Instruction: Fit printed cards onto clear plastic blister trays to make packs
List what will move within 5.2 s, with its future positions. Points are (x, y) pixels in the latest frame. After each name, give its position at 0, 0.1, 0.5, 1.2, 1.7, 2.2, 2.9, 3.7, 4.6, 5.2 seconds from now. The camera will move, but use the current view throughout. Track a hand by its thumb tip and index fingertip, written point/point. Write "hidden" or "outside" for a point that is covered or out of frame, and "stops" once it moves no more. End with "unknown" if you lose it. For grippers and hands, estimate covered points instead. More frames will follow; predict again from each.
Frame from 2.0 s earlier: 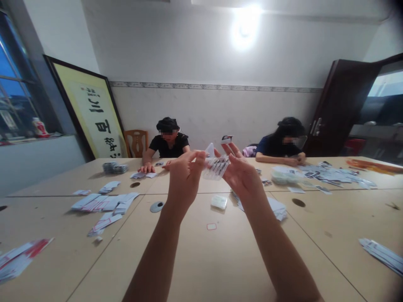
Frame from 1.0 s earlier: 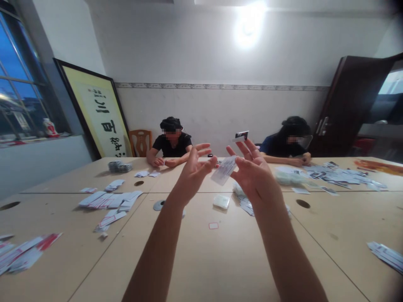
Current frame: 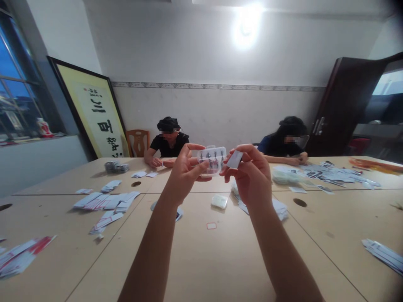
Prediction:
clear plastic tray: (211, 160) (211, 161) (218, 164) (224, 177) (226, 177) (226, 176) (226, 176) (227, 176) stops
black printed label card: (235, 159) (233, 161) (229, 162) (228, 170) (230, 170) (231, 169) stops
left hand: (214, 161)/(203, 152) (214, 161)/(205, 151) (226, 174)/(213, 157) (224, 166)/(223, 163) (224, 166)/(224, 160) (226, 166)/(223, 163) (226, 166)/(223, 163) (227, 163)/(220, 164) (226, 164)/(218, 168) (226, 161)/(216, 165)
right hand: (233, 162)/(235, 154) (233, 162)/(234, 156) (222, 162)/(228, 162) (228, 172)/(227, 172) (231, 170)/(230, 170) (232, 168)/(231, 169) (233, 166)/(231, 170) (232, 168)/(231, 169) (230, 167)/(233, 169) (230, 164)/(246, 165)

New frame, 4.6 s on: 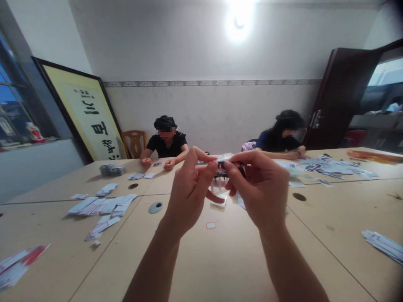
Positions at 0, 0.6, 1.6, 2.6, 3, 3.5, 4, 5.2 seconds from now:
clear plastic tray: (223, 175) (223, 173) (226, 173) (229, 176) (223, 168) (220, 164) (220, 163) (218, 161)
black printed label card: (227, 169) (226, 166) (226, 166) (230, 167) (223, 163) (220, 162) stops
left hand: (220, 164)/(213, 167) (221, 161)/(211, 164) (216, 159)/(205, 165) (219, 164)/(209, 168) (215, 156)/(206, 160) (214, 154)/(206, 158) stops
right hand: (226, 166)/(229, 168) (225, 163)/(243, 163) (237, 159)/(244, 167) (241, 160)/(249, 168) (235, 161)/(239, 166) (232, 162)/(232, 166) (231, 155)/(235, 163) (229, 153)/(236, 161)

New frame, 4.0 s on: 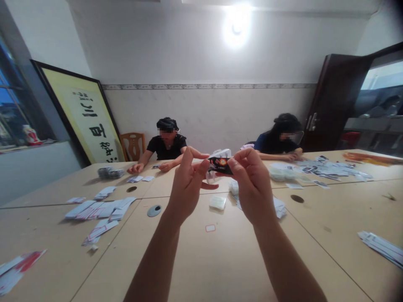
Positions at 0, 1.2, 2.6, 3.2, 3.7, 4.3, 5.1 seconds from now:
clear plastic tray: (219, 166) (217, 164) (215, 164) (218, 171) (222, 176) stops
left hand: (213, 160)/(206, 162) (210, 158)/(204, 161) (209, 155)/(202, 160) (213, 160)/(203, 164) (214, 164)/(202, 169) (214, 167)/(202, 171) (212, 167)/(201, 172)
right hand: (230, 159)/(233, 167) (227, 156)/(234, 164) (224, 154)/(231, 161) (226, 156)/(232, 165) (231, 159)/(240, 168) (232, 160)/(242, 173) (232, 161)/(246, 172)

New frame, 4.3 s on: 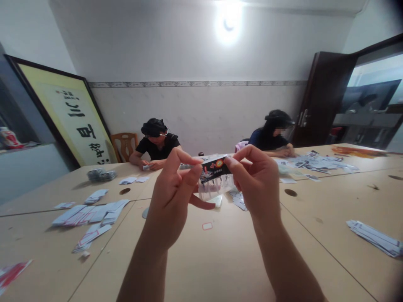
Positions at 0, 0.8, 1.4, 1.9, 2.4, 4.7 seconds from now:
clear plastic tray: (215, 176) (214, 177) (212, 177) (205, 172) (207, 173) hidden
black printed label card: (215, 169) (213, 169) (211, 168) (204, 164) (206, 167) hidden
left hand: (207, 165)/(195, 170) (204, 165)/(193, 171) (197, 163)/(190, 166) (204, 170)/(188, 162) (204, 178)/(193, 164) unknown
right hand: (226, 158)/(236, 170) (225, 159)/(240, 169) (224, 156)/(230, 163) (218, 161)/(223, 150) (213, 170)/(213, 157) (201, 177)/(202, 165)

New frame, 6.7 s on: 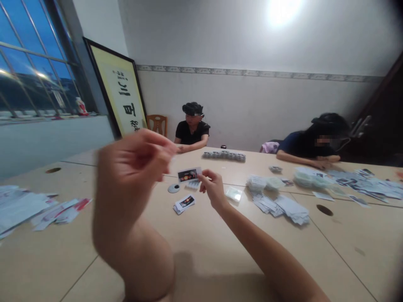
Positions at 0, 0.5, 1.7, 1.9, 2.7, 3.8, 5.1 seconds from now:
black printed label card: (188, 175) (225, 149) (248, 146) (252, 149) (251, 164) (218, 166) (218, 163)
white backing paper: hidden (229, 152) (273, 144) (280, 153) outside (303, 190) (289, 198)
left hand: (188, 154)/(186, 160) (219, 159)/(218, 170) (220, 152)/(218, 163) (224, 150)/(218, 156) (222, 167)/(229, 163) (220, 162)/(213, 163) (218, 161)/(213, 162)
right hand: (196, 173)/(197, 179) (224, 160)/(223, 162) (293, 146)/(300, 154) (297, 155)/(305, 164) outside (295, 189)/(299, 185) (289, 201)/(288, 193)

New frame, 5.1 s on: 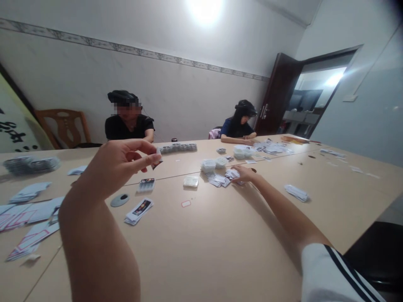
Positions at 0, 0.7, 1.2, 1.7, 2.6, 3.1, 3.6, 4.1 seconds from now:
black printed label card: (157, 159) (155, 160) (155, 160) (156, 160) (157, 160) (154, 154) (151, 151) (151, 152)
left hand: (163, 158)/(158, 160) (161, 157)/(157, 160) (163, 157)/(158, 159) (161, 158)/(157, 161) (165, 157)/(160, 159) (158, 151)/(153, 152) (155, 148)/(148, 148) (156, 150)/(151, 150)
right hand: (232, 175)/(231, 170) (233, 172)/(233, 169) (232, 169)/(233, 166) (231, 169)/(233, 166) (233, 164)/(233, 162) (245, 175)/(245, 173) (246, 177)/(246, 174) unknown

